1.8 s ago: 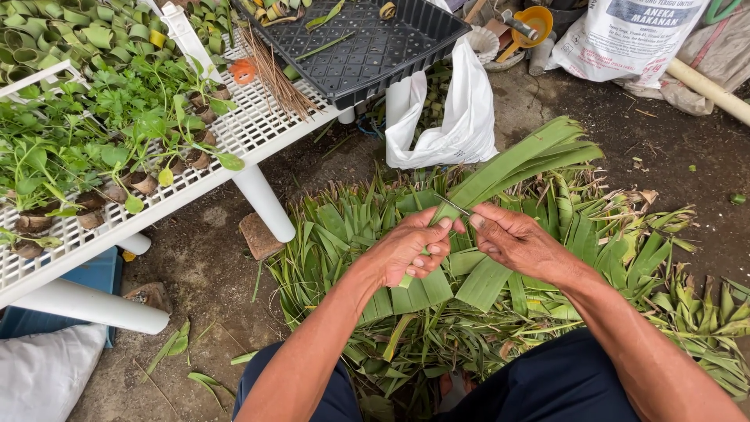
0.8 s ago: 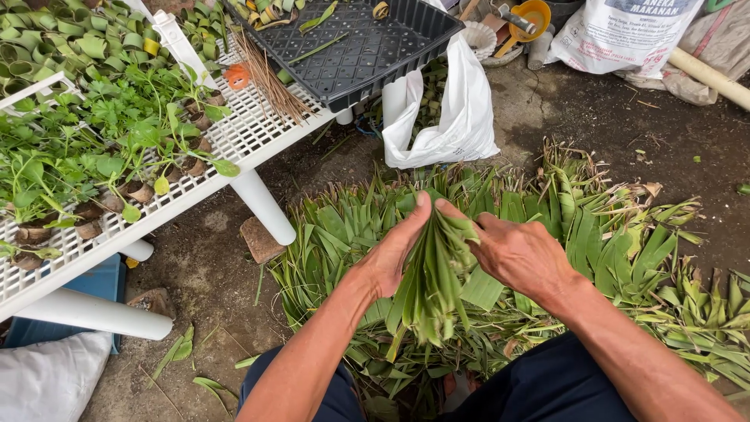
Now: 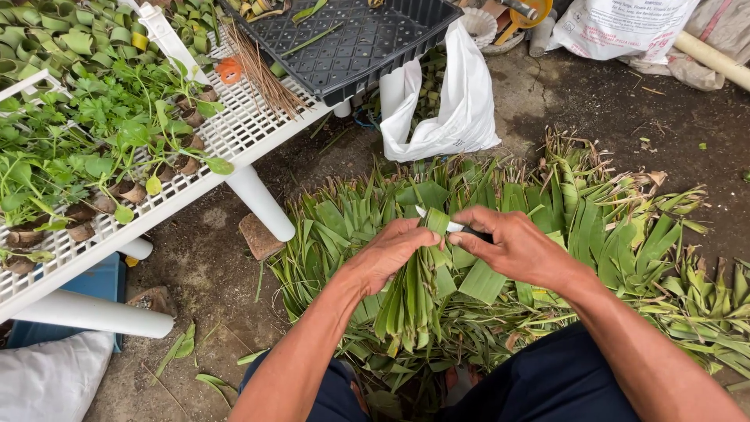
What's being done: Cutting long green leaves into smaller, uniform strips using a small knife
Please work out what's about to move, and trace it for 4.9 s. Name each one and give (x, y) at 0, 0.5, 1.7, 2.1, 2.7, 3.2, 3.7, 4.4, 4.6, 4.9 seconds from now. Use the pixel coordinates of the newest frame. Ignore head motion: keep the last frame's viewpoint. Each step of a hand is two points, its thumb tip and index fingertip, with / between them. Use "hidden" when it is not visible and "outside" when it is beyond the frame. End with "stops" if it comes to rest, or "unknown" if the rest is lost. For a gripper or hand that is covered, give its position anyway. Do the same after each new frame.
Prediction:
small black-handled knife: (459, 229) (456, 233) (447, 215) (430, 231) (487, 199) (483, 173) (479, 188) (470, 218) (466, 220) (474, 219)
bundle of long green leaf strips: (415, 281) (413, 292) (430, 287) (437, 281) (471, 216) (464, 188) (459, 209) (448, 245) (441, 243) (440, 237)
short stack of cut leaf strips: hidden hidden (388, 223) (397, 221) (328, 161) (361, 55) (349, 62) stops
left hand: (440, 239)/(434, 238) (439, 256)/(424, 246) (408, 238)/(375, 218) (412, 239)/(406, 218) (344, 156)/(352, 131) (365, 64)/(347, 69) (430, 169)/(420, 165) (420, 204)/(435, 193) (424, 201)/(431, 192) (421, 189)/(431, 180)
right hand: (461, 242)/(447, 224) (470, 248)/(463, 254) (451, 233)/(442, 242) (426, 240)/(422, 259) (465, 212)/(464, 221) (455, 181)/(455, 187) (450, 200)/(449, 206) (438, 232)/(443, 237) (431, 233)/(442, 248) (443, 233)/(446, 249)

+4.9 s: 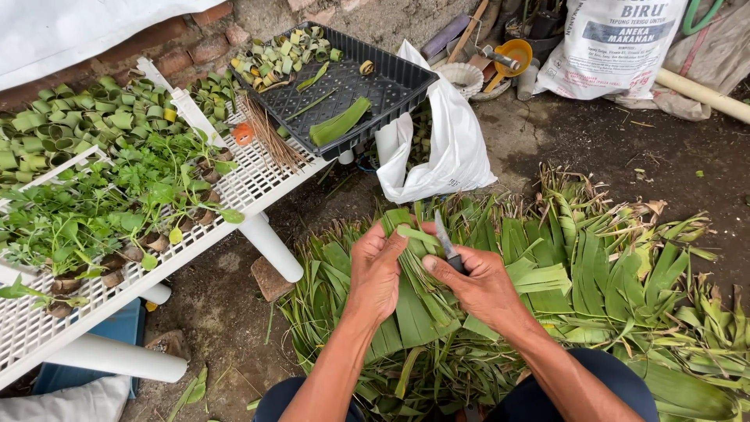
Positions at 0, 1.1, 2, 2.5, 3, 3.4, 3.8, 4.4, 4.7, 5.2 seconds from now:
small black-handled knife: (450, 252) (470, 253) (490, 221) (487, 223) (484, 228) (462, 245) (470, 247) (477, 244) (485, 246) (474, 253)
bundle of long green leaf strips: (422, 270) (449, 272) (410, 220) (400, 225) (397, 228) (404, 230) (415, 227) (420, 229) (424, 228) (419, 232)
left hand: (404, 227)/(413, 219) (443, 282)/(457, 256) (424, 243)/(420, 232) (421, 231)/(429, 225) (424, 232)/(423, 242) (424, 248)/(414, 257) (428, 257)/(420, 254) (431, 261)/(423, 254) (428, 268)/(426, 255) (422, 263)/(415, 266)
right hand: (423, 266)/(427, 280) (450, 268)/(440, 262) (467, 221)/(468, 225) (457, 223)/(464, 225) (457, 231)/(459, 232) (454, 254)/(442, 255) (453, 262)/(450, 263) (455, 255)/(453, 258) (460, 255)/(460, 255) (454, 267)/(450, 268)

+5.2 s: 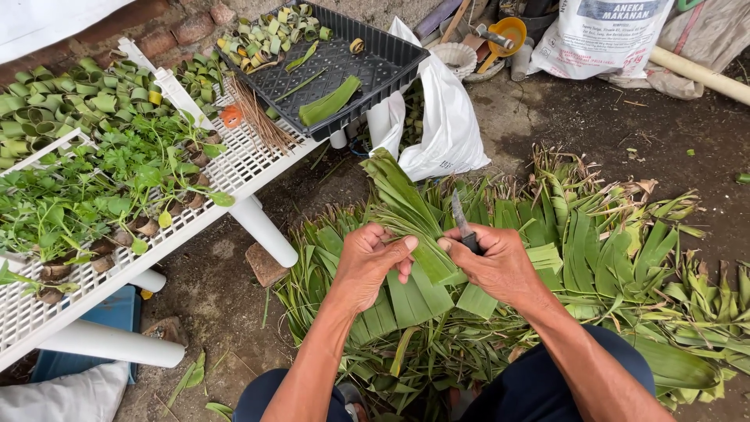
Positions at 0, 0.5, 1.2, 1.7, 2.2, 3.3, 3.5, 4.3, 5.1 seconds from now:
small black-handled knife: (465, 232) (460, 232) (466, 234) (456, 237) (454, 235) (440, 243) (434, 253) (399, 290) (418, 246)
bundle of long green leaf strips: (410, 213) (418, 211) (415, 212) (402, 219) (420, 222) (392, 228) (376, 224) (361, 230) (347, 223)
left hand: (414, 244)/(407, 247) (413, 243)/(407, 242) (385, 227)/(401, 214) (410, 222)/(407, 218) (421, 232)/(396, 258) (394, 208)/(427, 221) (370, 206)/(400, 216) (329, 207)/(360, 210) (336, 208)/(363, 213)
right hand: (446, 246)/(442, 247) (444, 247)/(442, 248) (446, 256)/(441, 255) (437, 257)/(437, 259) (433, 249)/(438, 256) (417, 260)/(417, 262) (415, 272)/(409, 267) (407, 289)/(408, 290) (410, 262)/(403, 272)

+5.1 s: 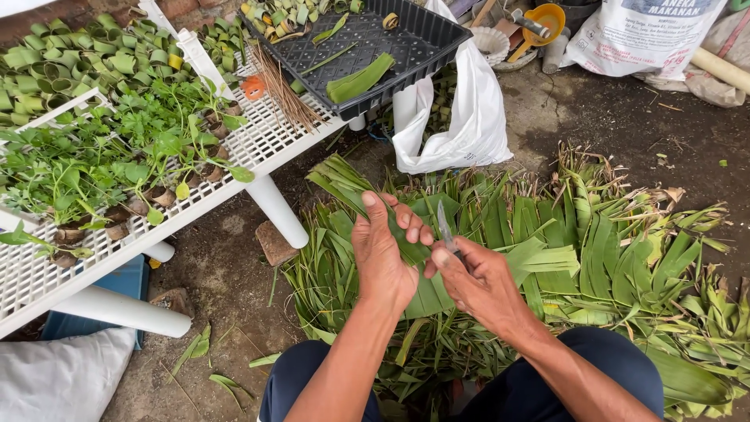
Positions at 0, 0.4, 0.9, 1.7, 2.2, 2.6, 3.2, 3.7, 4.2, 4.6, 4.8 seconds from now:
small black-handled knife: (449, 241) (458, 243) (459, 250) (460, 237) (463, 234) (443, 268) (476, 232) (482, 219) (480, 218) (504, 217) (494, 247)
bundle of long green leaf strips: (375, 211) (390, 207) (378, 213) (394, 197) (395, 199) (395, 205) (403, 209) (446, 221) (449, 216) (424, 216) (419, 219)
left hand: (364, 195)/(392, 201) (397, 192)/(412, 194) (375, 198)/(393, 197) (417, 204)/(406, 199) (415, 207)/(406, 203) (413, 203)/(407, 205) (415, 217)/(426, 210) (450, 244)/(465, 236) (451, 232)/(463, 242) (425, 221)/(443, 240) (420, 222)/(441, 243)
right hand: (439, 257)/(430, 267) (430, 255)/(429, 258) (434, 261)/(443, 238) (431, 245)/(442, 225) (437, 243)/(440, 237) (441, 258)/(435, 244) (448, 250)/(449, 240) (445, 231)/(456, 219) (453, 225)/(458, 220) (493, 219)/(470, 229) (500, 225)/(459, 234)

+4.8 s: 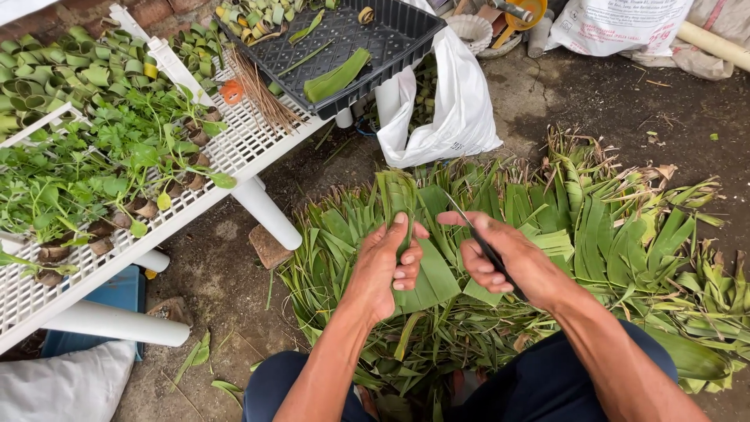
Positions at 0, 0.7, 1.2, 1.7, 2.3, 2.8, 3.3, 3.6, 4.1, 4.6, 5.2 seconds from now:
small black-handled knife: (477, 237) (467, 249) (453, 255) (443, 252) (448, 272) (447, 270) (447, 257) (449, 252) (455, 244) (451, 239) (435, 231)
bundle of long green leaf strips: (401, 213) (428, 260) (375, 222) (374, 220) (381, 226) (377, 223) (393, 207) (418, 220) (417, 225) stops
left hand: (402, 216)/(425, 236) (423, 230)/(448, 257) (352, 212)/(398, 213) (339, 206)/(388, 199) (357, 213)/(396, 202) (351, 210)/(392, 201) (384, 210)/(413, 224) (404, 218)/(426, 248) (421, 231)/(426, 264) stops
right hand: (480, 214)/(442, 226) (479, 248)/(447, 245) (439, 273)/(427, 268) (417, 275)/(414, 271) (418, 290)/(423, 275) (413, 288)/(418, 282) (454, 247)/(421, 223) (456, 243)/(428, 221) (461, 235)/(438, 215) (459, 239)/(435, 214) (455, 244)/(429, 212)

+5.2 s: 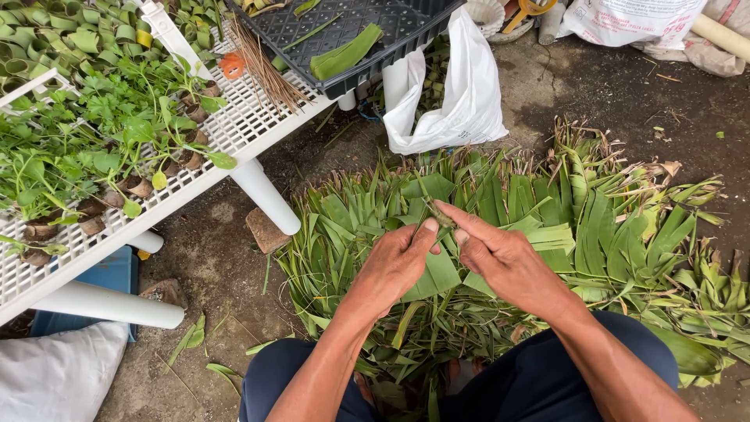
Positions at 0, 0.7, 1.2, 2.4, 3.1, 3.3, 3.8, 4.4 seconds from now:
small black-handled knife: (446, 222) (451, 229) (479, 236) (467, 263) (482, 245) (472, 255) (523, 187) (470, 259)
bundle of long green leaf strips: (429, 220) (430, 223) (448, 230) (458, 265) (430, 242) (430, 241) (434, 245) (460, 280)
left hand: (428, 221)/(437, 250) (431, 219)/(444, 246) (455, 237)/(449, 269) (464, 278)/(452, 305) (433, 248)/(461, 255) (434, 247)/(459, 250) (437, 255)/(440, 276) (468, 282)/(458, 306)
right hand: (467, 236)/(441, 202) (457, 240)/(435, 203) (477, 250)/(479, 179) (488, 285)/(459, 241) (513, 273)/(483, 216) (493, 278)/(463, 226) (526, 220)/(517, 175) (491, 280)/(450, 236)

